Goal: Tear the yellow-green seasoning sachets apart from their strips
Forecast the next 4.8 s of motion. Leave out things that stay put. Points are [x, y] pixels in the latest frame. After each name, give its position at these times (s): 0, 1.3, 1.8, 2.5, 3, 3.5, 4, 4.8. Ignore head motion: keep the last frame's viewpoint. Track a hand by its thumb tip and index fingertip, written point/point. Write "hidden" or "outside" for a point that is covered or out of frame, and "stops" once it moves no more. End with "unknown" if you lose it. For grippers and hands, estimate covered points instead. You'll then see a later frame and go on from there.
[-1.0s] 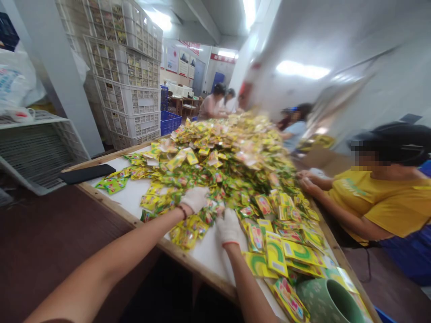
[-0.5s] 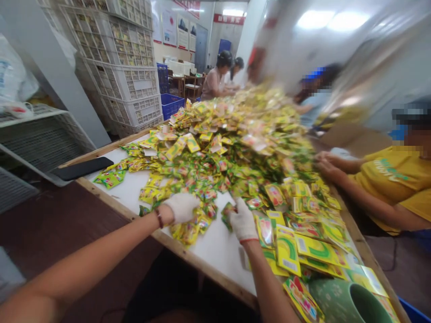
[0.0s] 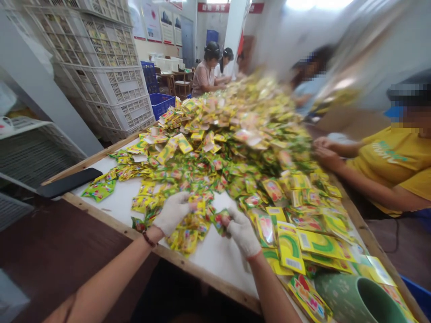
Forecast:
yellow-green printed pouch: hidden hidden hidden hidden [236, 223] [233, 236] [234, 234] [232, 246]
small green sachet: hidden [245, 223] [319, 266] [294, 248] [291, 241] [252, 234] [251, 233] hidden
small yellow sachet: [197, 203] [234, 224] [305, 257] [283, 247] [283, 241] [245, 235] hidden hidden
left hand: [198, 204]/[194, 204] [239, 225]/[228, 221] [265, 230]/[262, 225] [269, 223]/[266, 217] [231, 233]/[237, 213] [227, 239]/[235, 223] [227, 239]/[232, 222] [226, 240]/[230, 226]

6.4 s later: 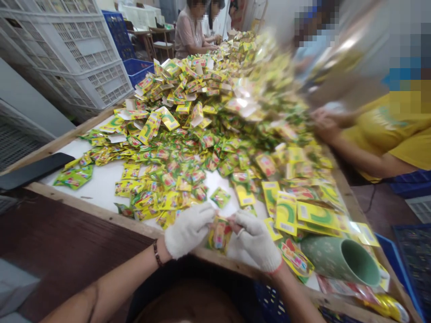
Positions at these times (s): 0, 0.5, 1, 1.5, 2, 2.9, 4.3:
small green sachet: [220, 197] [219, 199] [230, 216] [230, 209] [273, 206] [277, 208] [245, 206]
small yellow sachet: hidden hidden [207, 201] [218, 207] [267, 200] [271, 204] [239, 206]
left hand: [208, 217]/[215, 214] [170, 199]/[172, 198] [210, 197]/[206, 196] [224, 206]/[216, 204] [250, 196]/[244, 191] [239, 187]/[236, 185] [183, 180]/[184, 166]
right hand: [230, 220]/[226, 225] [219, 199]/[221, 194] [229, 217]/[229, 217] [230, 213]/[234, 220] [270, 202]/[271, 196] [279, 204]/[275, 196] [244, 200]/[241, 192]

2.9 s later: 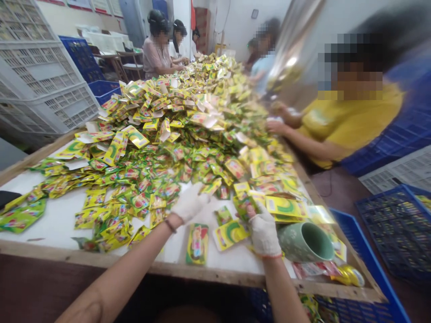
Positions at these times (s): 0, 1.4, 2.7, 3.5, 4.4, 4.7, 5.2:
yellow-green printed pouch: hidden [161, 189] [192, 221] [188, 247] [191, 251] [193, 250] [201, 252]
small green sachet: [247, 208] [215, 212] [198, 217] hidden hidden hidden hidden
small yellow sachet: [241, 205] [210, 214] hidden hidden hidden hidden hidden
left hand: [211, 195]/[209, 193] [153, 198]/[153, 183] [185, 225]/[189, 208] [185, 237]/[183, 228] unknown
right hand: [246, 204]/[246, 197] [212, 207]/[212, 200] [202, 217]/[195, 218] [189, 233]/[189, 228] [192, 238]/[190, 250] [195, 238]/[187, 245] [182, 210]/[183, 207]

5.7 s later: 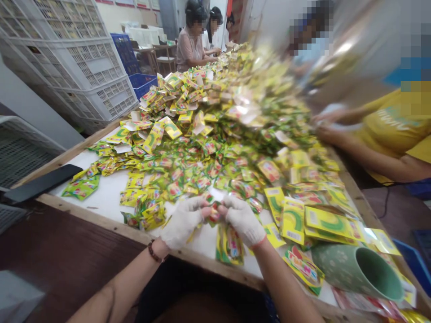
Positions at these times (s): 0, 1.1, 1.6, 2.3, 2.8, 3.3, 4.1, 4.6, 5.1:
yellow-green printed pouch: [273, 236] [273, 236] [273, 236] [271, 222] [232, 222] [233, 226] [236, 226] [221, 234] [206, 232]
small green sachet: [214, 211] [214, 210] [265, 218] [287, 245] [253, 224] [251, 227] hidden hidden hidden
small yellow sachet: hidden [204, 210] [260, 223] [282, 246] [248, 226] [245, 228] hidden hidden hidden
left hand: [213, 207]/[210, 211] [205, 204]/[206, 206] [250, 217]/[250, 215] [266, 233]/[256, 197] [223, 224]/[229, 211] [220, 229]/[231, 213] [232, 228]/[234, 208] [223, 230]/[219, 211] [204, 220]/[207, 212]
right hand: [216, 207]/[221, 212] [216, 210]/[213, 208] [268, 220]/[262, 215] [292, 230]/[281, 227] [257, 218]/[255, 217] [252, 225]/[246, 215] [240, 231]/[246, 241] [233, 225]/[229, 219] [218, 225]/[212, 214]

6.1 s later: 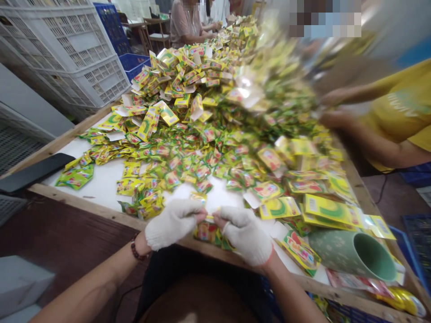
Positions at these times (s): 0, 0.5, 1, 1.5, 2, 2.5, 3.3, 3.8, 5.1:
yellow-green printed pouch: [265, 191] [265, 191] [265, 191] [265, 191] [265, 191] [265, 187] [236, 215] [235, 213] [221, 231]
small green sachet: hidden hidden hidden [213, 193] [270, 211] [279, 214] [255, 210] [252, 208] hidden
small yellow sachet: hidden hidden hidden [197, 196] [256, 208] [273, 212] [249, 212] hidden hidden
left hand: [204, 215]/[206, 221] [199, 218]/[206, 217] [192, 199]/[194, 197] [202, 195]/[199, 193] [251, 199]/[248, 196] [276, 180]/[265, 184] [228, 218]/[235, 202] [227, 217]/[234, 198] [215, 224]/[215, 208]
right hand: [219, 217]/[214, 228] [225, 226]/[214, 229] [206, 187]/[207, 184] [217, 190]/[225, 192] [271, 207]/[268, 201] [275, 213]/[273, 207] [255, 204]/[256, 207] [254, 207]/[255, 214] [231, 222]/[227, 212]

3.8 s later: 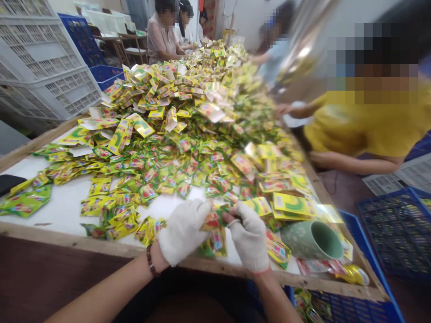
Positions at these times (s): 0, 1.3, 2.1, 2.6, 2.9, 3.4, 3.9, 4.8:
yellow-green printed pouch: [213, 220] [198, 240] [196, 241] [190, 234] stops
small green sachet: hidden hidden hidden hidden [227, 207] [218, 188] [213, 204] [292, 222]
small yellow sachet: hidden hidden hidden hidden hidden [177, 192] [197, 194] [284, 220]
left hand: [205, 226]/[210, 205] [191, 234]/[192, 218] [184, 238]/[197, 234] [176, 203]/[180, 202] [168, 191]/[170, 186] [175, 190]/[169, 191] [196, 193]/[191, 196] [258, 214]/[264, 204]
right hand: [227, 212]/[229, 219] [206, 230]/[202, 220] [216, 245]/[201, 249] [228, 211]/[221, 205] [234, 213]/[224, 200] [221, 201]/[218, 192] [221, 202]/[222, 194] [294, 221]/[300, 215]

